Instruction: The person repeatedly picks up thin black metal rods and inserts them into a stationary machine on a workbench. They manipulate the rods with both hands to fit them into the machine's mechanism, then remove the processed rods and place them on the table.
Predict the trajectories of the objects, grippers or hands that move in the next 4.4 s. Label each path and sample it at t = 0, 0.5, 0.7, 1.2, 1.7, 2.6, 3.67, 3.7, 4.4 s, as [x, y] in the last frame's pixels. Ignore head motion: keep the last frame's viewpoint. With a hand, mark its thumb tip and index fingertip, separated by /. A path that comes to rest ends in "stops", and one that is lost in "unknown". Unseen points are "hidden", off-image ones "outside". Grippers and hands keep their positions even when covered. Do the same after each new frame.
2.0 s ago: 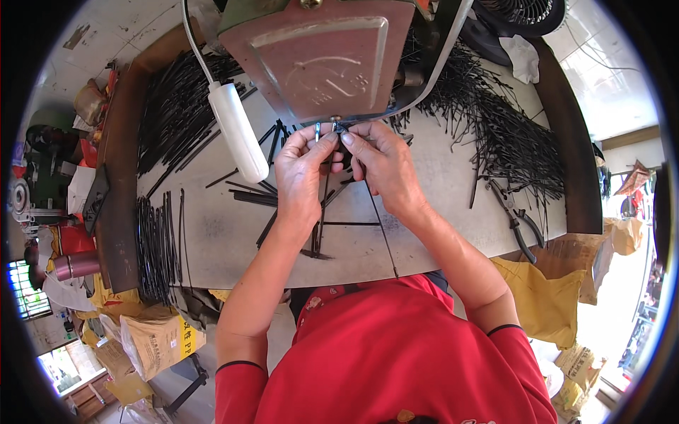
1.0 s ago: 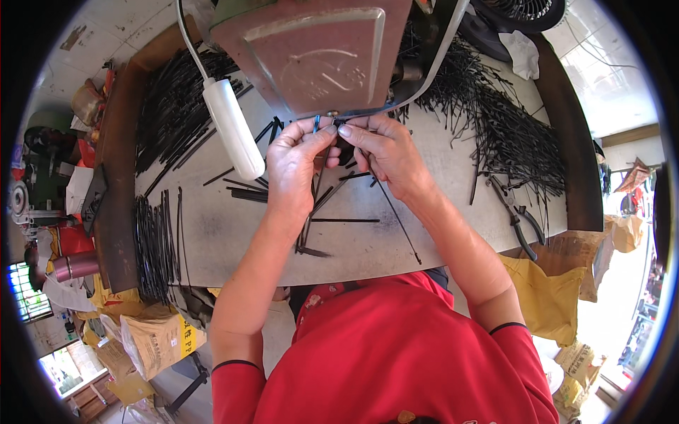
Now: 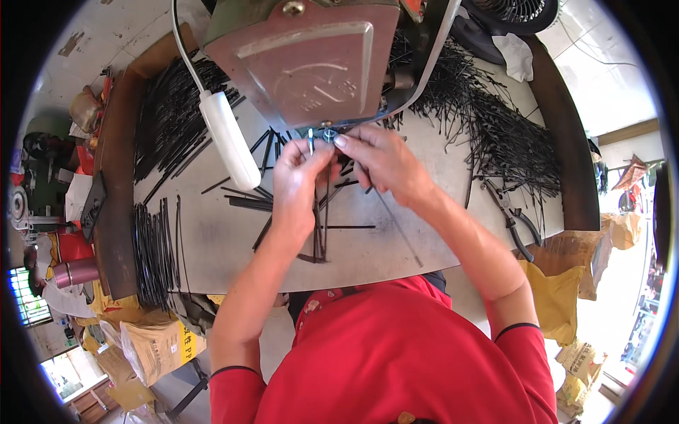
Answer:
hinged black rib assembly: [321, 198] [343, 205] [342, 204] [345, 197] [350, 195] [329, 203] hidden hidden [180, 236]
thin black wire rod: [386, 207] [387, 211] [388, 208] [387, 198] [383, 202] [369, 211] hidden hidden hidden
short black metal strut: hidden hidden hidden hidden hidden hidden [350, 193] [348, 190] [316, 177]
left hand: [330, 146]/[325, 147] [343, 153]/[332, 156] [339, 154]/[328, 158] [338, 143]/[326, 148] [336, 140]/[325, 144] [328, 142]/[316, 141] [358, 179]/[364, 171] [354, 179]/[360, 169] [313, 165]/[316, 147]
right hand: [342, 140]/[341, 150] [357, 155]/[347, 156] [358, 154]/[345, 154] [353, 145]/[342, 148] [350, 145]/[338, 148] [343, 148]/[332, 151] [437, 165]/[449, 172] [441, 157]/[454, 166] [429, 181]/[426, 172]

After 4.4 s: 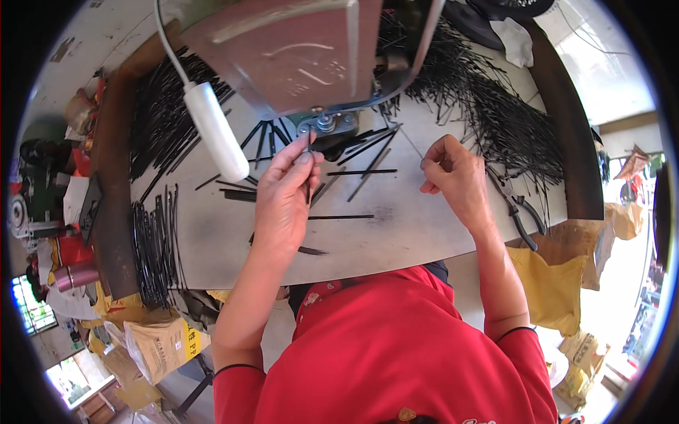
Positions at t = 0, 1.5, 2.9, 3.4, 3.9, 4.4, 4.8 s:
short black metal strut: [310, 167] [309, 154] [377, 173] [382, 215] [346, 157] stops
short hooked wire: [420, 155] [337, 134] [398, 165] [370, 210] [331, 136] stops
left hand: [306, 155]/[309, 136] [314, 134]/[315, 122] [331, 177]/[331, 158] [231, 114]/[227, 107] [311, 139]/[306, 126] [319, 132]/[316, 121] [319, 132]/[317, 121]
right hand: [427, 168]/[424, 160] [344, 142]/[349, 137] [393, 177]/[388, 167] [375, 216]/[375, 211] [340, 139]/[331, 145] [340, 139]/[333, 140] [339, 140]/[334, 140]

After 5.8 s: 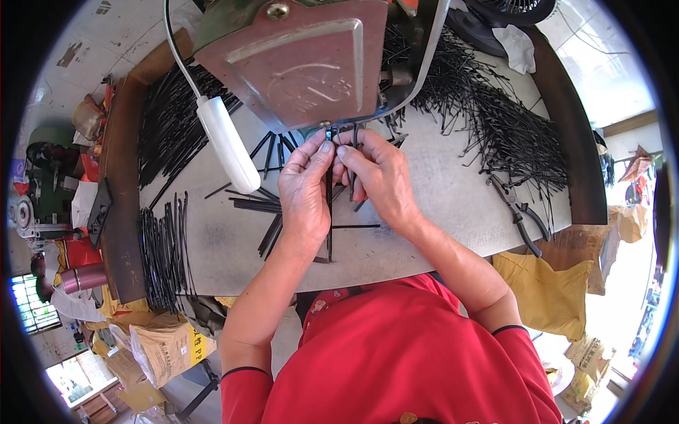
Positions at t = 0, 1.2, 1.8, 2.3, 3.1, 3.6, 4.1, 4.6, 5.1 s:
short black metal strut: [353, 164] [354, 165] [360, 159] [343, 171] [374, 133] [374, 130] [375, 130] [375, 130] hidden
long black channel rib: [329, 197] [329, 197] [325, 201] [329, 210] [326, 148] [315, 135] [317, 133] [322, 130] [285, 170]
left hand: [329, 146]/[327, 133] [327, 143]/[324, 133] [329, 157]/[324, 151] [337, 206]/[331, 181] [293, 165]/[291, 153] [294, 140]/[285, 140] [297, 144]/[289, 145] [294, 135]/[285, 129] [250, 143]/[258, 139]
right hand: [347, 152]/[341, 150] [347, 151]/[343, 153] [346, 145]/[345, 152] [343, 171]/[340, 157] [375, 128]/[372, 134] [383, 125]/[370, 124] [385, 127]/[374, 124] [388, 107]/[375, 113] [446, 153]/[445, 145]

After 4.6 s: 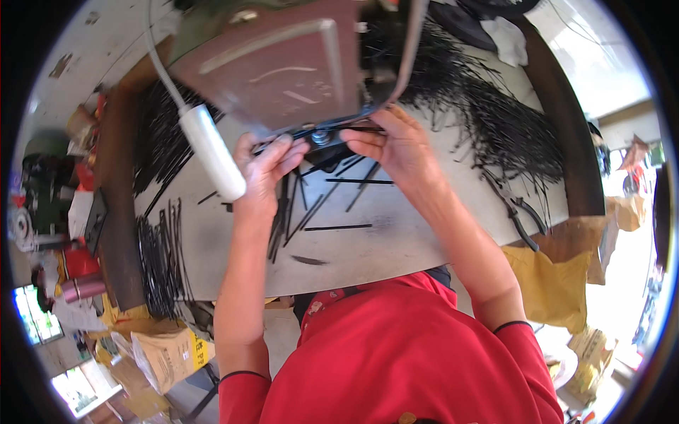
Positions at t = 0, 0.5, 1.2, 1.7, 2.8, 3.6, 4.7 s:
long black channel rib: [308, 131] [273, 173] [268, 215] [280, 216] [314, 192] [310, 200] [314, 199]
thin black wire rod: hidden hidden hidden [500, 147] [405, 212] [371, 209] [368, 207]
left hand: [280, 138]/[271, 132] [237, 148]/[245, 143] [246, 162]/[253, 154] [263, 165]/[267, 160] [330, 158]/[328, 152] [312, 140]/[311, 136] [314, 137]/[312, 134]
right hand: [373, 105]/[360, 112] [434, 149]/[432, 140] [492, 160]/[493, 156] [476, 136]/[470, 126] [366, 151]/[359, 162] [333, 139]/[331, 148] [330, 137]/[324, 143]

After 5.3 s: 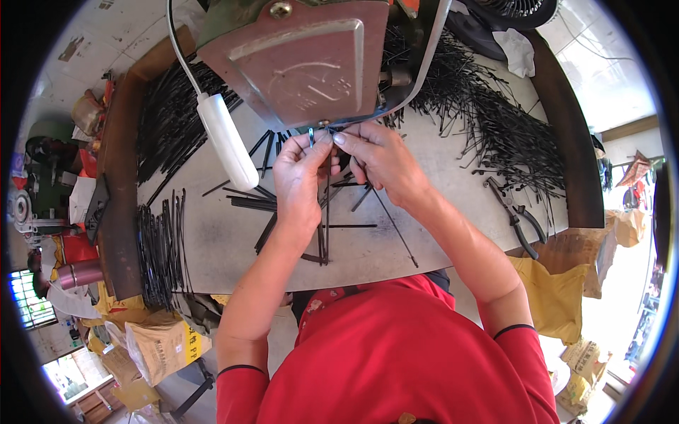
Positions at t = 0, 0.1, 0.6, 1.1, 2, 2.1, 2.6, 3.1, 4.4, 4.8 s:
long black channel rib: [325, 199] [325, 200] [343, 205] [347, 193] [345, 198] [344, 198] [339, 217] [193, 258] [196, 249] hidden
short black metal strut: hidden hidden hidden hidden hidden hidden hidden hidden [318, 192] [317, 166]
short hooked wire: hidden hidden hidden hidden hidden hidden hidden hidden [418, 221] [341, 146]
left hand: [327, 139]/[324, 141] [329, 150]/[326, 153] [339, 149]/[327, 156] [335, 139]/[326, 144] [332, 139]/[320, 147] [333, 138]/[319, 146] [328, 156]/[313, 160] [183, 222]/[175, 219] [323, 179]/[320, 163] [320, 143]/[319, 131]
right hand: [342, 140]/[339, 147] [348, 148]/[342, 156] [355, 155]/[346, 159] [352, 142]/[341, 147] [349, 143]/[338, 150] [349, 142]/[338, 149] [345, 160]/[335, 167] [371, 176]/[370, 172] [431, 223]/[433, 218] [352, 163]/[354, 150]

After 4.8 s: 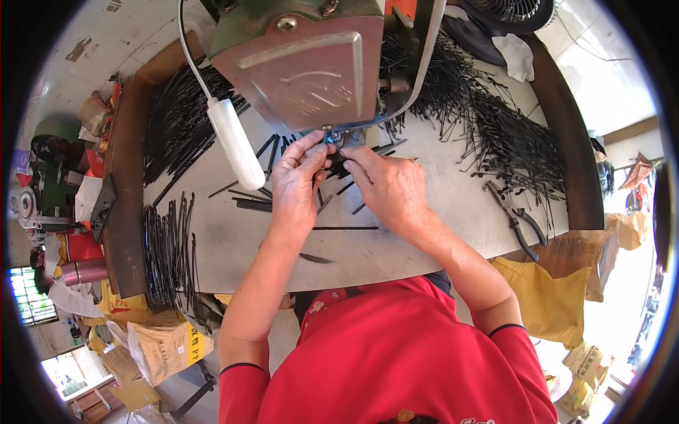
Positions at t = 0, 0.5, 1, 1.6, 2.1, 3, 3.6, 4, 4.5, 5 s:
bunch of assembled black ribs: [168, 253] [168, 253] [168, 253] [168, 253] [168, 253] [168, 253] [166, 255] [163, 252] [148, 260] [154, 262]
short black metal strut: [320, 170] [321, 169] [321, 171] [322, 170] [325, 165] [361, 182] [397, 187] [424, 187] [406, 207] [416, 203]
short hooked wire: [344, 149] [346, 149] [346, 149] [345, 150] [344, 150] [371, 183] [401, 182] [431, 177] [392, 204] [402, 197]
left hand: [324, 147]/[323, 135] [326, 146]/[327, 136] [326, 147]/[327, 137] [328, 150]/[329, 139] [328, 152]/[331, 141] [347, 190]/[345, 173] [197, 267]/[193, 266] [194, 239]/[185, 232] [161, 260]/[152, 252] [206, 155]/[204, 149]
right hand: [354, 166]/[356, 154] [355, 163]/[358, 152] [356, 162]/[357, 149] [356, 162]/[356, 147] [354, 165]/[354, 154] [379, 182]/[373, 166] [416, 181]/[412, 177] [435, 181]/[435, 156] [418, 209]/[390, 185] [411, 206]/[411, 198]

